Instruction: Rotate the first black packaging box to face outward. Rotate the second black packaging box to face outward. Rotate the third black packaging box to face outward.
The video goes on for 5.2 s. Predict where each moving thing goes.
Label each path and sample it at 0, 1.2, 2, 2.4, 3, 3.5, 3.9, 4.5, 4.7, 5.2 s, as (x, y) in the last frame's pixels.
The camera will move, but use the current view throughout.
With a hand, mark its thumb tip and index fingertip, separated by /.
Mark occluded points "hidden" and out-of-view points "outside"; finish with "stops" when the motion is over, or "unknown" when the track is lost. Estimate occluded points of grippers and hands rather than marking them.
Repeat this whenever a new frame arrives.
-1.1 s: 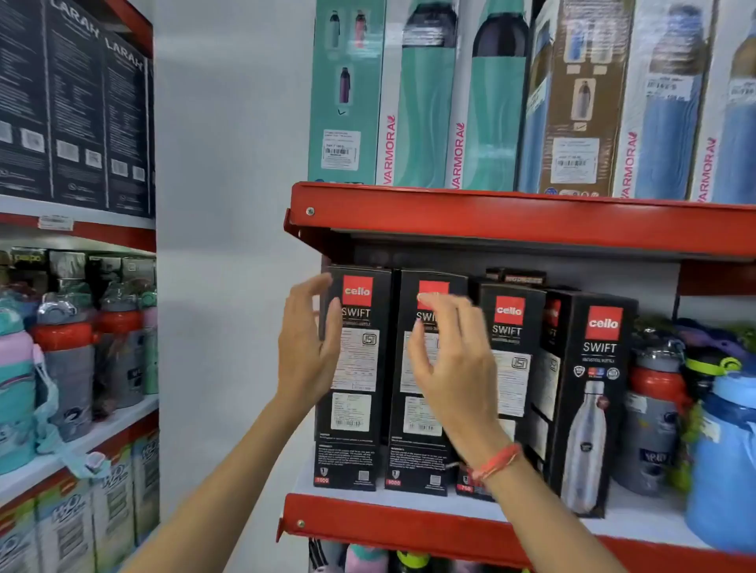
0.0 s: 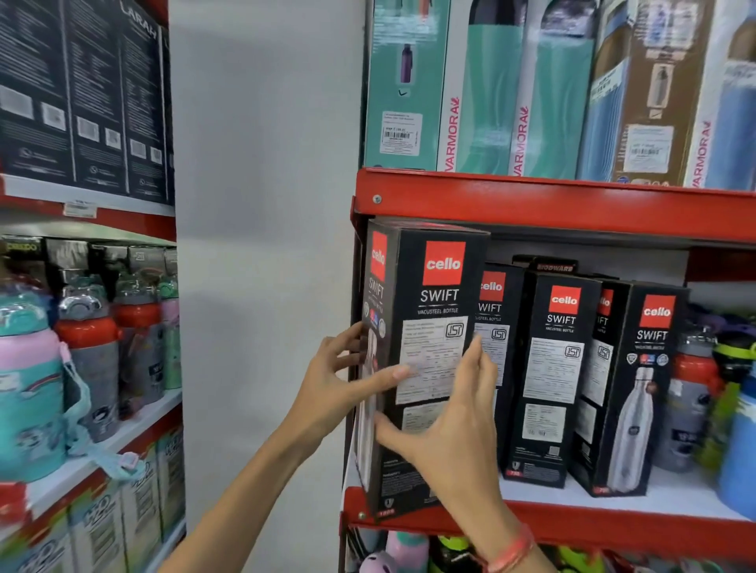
black Cello Swift bottle box: (419, 366) (401, 366) stops
black Cello Swift bottle box: (493, 360) (493, 360) (502, 371) (513, 373) (481, 366) stops
smaller black Cello Swift bottle box: (552, 378) (552, 378) (552, 378) (552, 378) (552, 378) (552, 378) (550, 372) (605, 365) (607, 386) (562, 360)
left hand: (401, 374)/(373, 319) (394, 364)/(369, 310) (469, 372)/(444, 328) (506, 384)/(488, 339) (463, 361)/(440, 315) (451, 354)/(435, 309) (461, 378)/(468, 332) (572, 364)/(530, 322) (605, 378)/(588, 348) (567, 358)/(544, 321)
right hand: (369, 414)/(468, 329) (411, 359)/(435, 324) (484, 378)/(559, 319) (535, 384)/(565, 300) (494, 360)/(506, 303) (490, 353)/(504, 304) (518, 340)/(585, 308) (605, 348)/(683, 269) (634, 357)/(661, 278) (585, 342)/(596, 272)

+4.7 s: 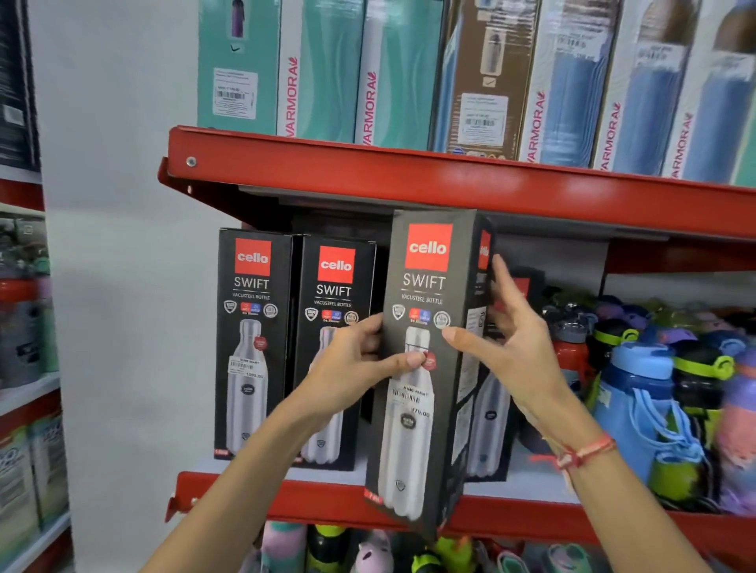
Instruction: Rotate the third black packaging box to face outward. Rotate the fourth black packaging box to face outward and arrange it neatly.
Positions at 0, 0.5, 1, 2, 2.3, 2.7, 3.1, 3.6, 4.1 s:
black Cello Swift bottle box: (252, 345) (252, 345) (252, 345) (222, 347) (225, 342) stops
black Cello Swift bottle box: (331, 351) (331, 351) (331, 351) (331, 351) (331, 351) (325, 347) (307, 354) (309, 345) (309, 345)
smaller black Cello Swift bottle box: (428, 366) (416, 342) (410, 357) (408, 355) (408, 355) (408, 355) (408, 355) (408, 355) (411, 343)
left hand: (420, 358)/(417, 328) (414, 340)/(396, 302) (379, 354)/(372, 309) (174, 425)/(183, 379) (190, 434)/(187, 390) (310, 419)/(286, 394) (287, 452)/(279, 410) (400, 447)/(378, 412) (380, 418)/(367, 394)
right hand: (441, 335)/(493, 256) (434, 323)/(449, 251) (427, 342)/(456, 286) (236, 458)/(279, 409) (262, 452)/(292, 405) (341, 440)/(363, 391) (339, 473)/(355, 413) (421, 435)/(434, 400) (425, 436)/(434, 384)

